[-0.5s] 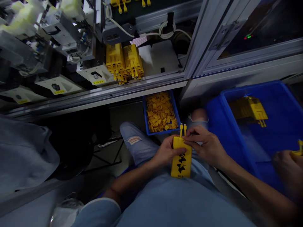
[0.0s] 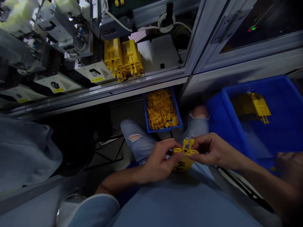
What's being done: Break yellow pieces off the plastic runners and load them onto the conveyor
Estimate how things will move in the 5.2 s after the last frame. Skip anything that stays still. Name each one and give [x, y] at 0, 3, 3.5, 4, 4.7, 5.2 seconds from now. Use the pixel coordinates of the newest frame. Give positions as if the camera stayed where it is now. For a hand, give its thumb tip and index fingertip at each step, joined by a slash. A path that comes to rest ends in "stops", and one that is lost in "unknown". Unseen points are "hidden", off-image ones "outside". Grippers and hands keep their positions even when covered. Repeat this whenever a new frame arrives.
bunch of yellow power banks: [119, 2] hidden hidden outside [105, 109] [112, 107]
left hand: [185, 155]/[186, 153] [119, 105]/[123, 88] [106, 101]/[108, 89] [50, 39]/[72, 40] [96, 97]/[108, 99] [109, 97]/[116, 100]

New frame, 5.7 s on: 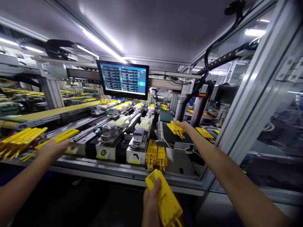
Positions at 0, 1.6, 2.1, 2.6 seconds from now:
bunch of yellow power banks: [164, 197] [147, 194] [159, 199] [200, 207]
bunch of yellow power banks: [176, 128] [171, 128] [182, 156] [207, 220]
left hand: [161, 178]/[160, 180] [143, 180]/[147, 180] [154, 178]/[158, 181] [181, 189]/[195, 187]

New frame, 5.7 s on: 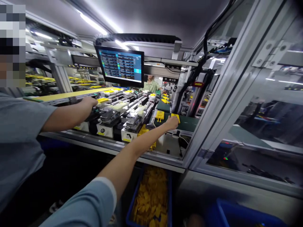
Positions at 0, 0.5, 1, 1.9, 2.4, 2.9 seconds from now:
yellow power bank with cables: [176, 118] [180, 133] [151, 215] outside outside outside
small yellow plastic cap: hidden hidden hidden [178, 216] outside hidden
left hand: [178, 124]/[177, 125] [178, 137]/[183, 135] [152, 199]/[149, 198] [164, 220]/outside [166, 221]/outside outside

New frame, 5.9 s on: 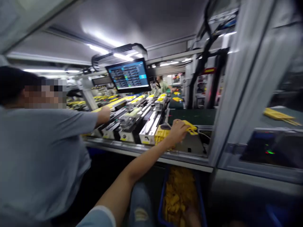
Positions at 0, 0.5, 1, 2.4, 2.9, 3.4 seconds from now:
yellow power bank with cables: [188, 126] [193, 174] outside outside outside outside

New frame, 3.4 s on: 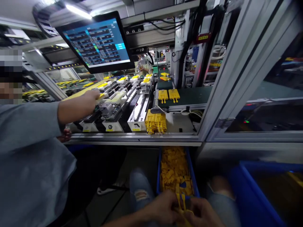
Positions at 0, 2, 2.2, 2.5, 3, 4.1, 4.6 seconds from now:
yellow power bank with cables: [174, 94] [182, 99] [190, 102] [178, 147] [181, 203] [188, 219] [188, 218]
small yellow plastic cap: hidden hidden hidden [197, 171] [191, 171] hidden hidden
left hand: [187, 223]/[188, 220] [186, 108]/[185, 103] [188, 107]/[189, 103] [174, 140]/[171, 137] [182, 189]/[181, 185] [192, 216]/[191, 204] [188, 199]/[190, 201]

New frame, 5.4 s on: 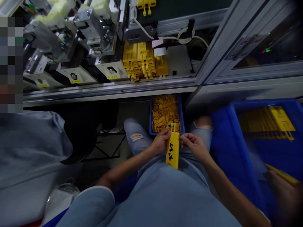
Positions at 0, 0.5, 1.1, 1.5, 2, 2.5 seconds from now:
yellow power bank with cables: [173, 150] [186, 158] [222, 161] [222, 176] [224, 181] [220, 178]
left hand: [173, 133]/[173, 133] [190, 136]/[190, 136] [229, 135]/[226, 135] [235, 151]/[228, 145] [238, 160]/[233, 161] [229, 155]/[231, 158]
right hand: [182, 137]/[182, 141] [199, 149]/[199, 146] [236, 163]/[245, 158] [235, 170]/[251, 162] [240, 179]/[250, 169] [233, 175]/[244, 166]

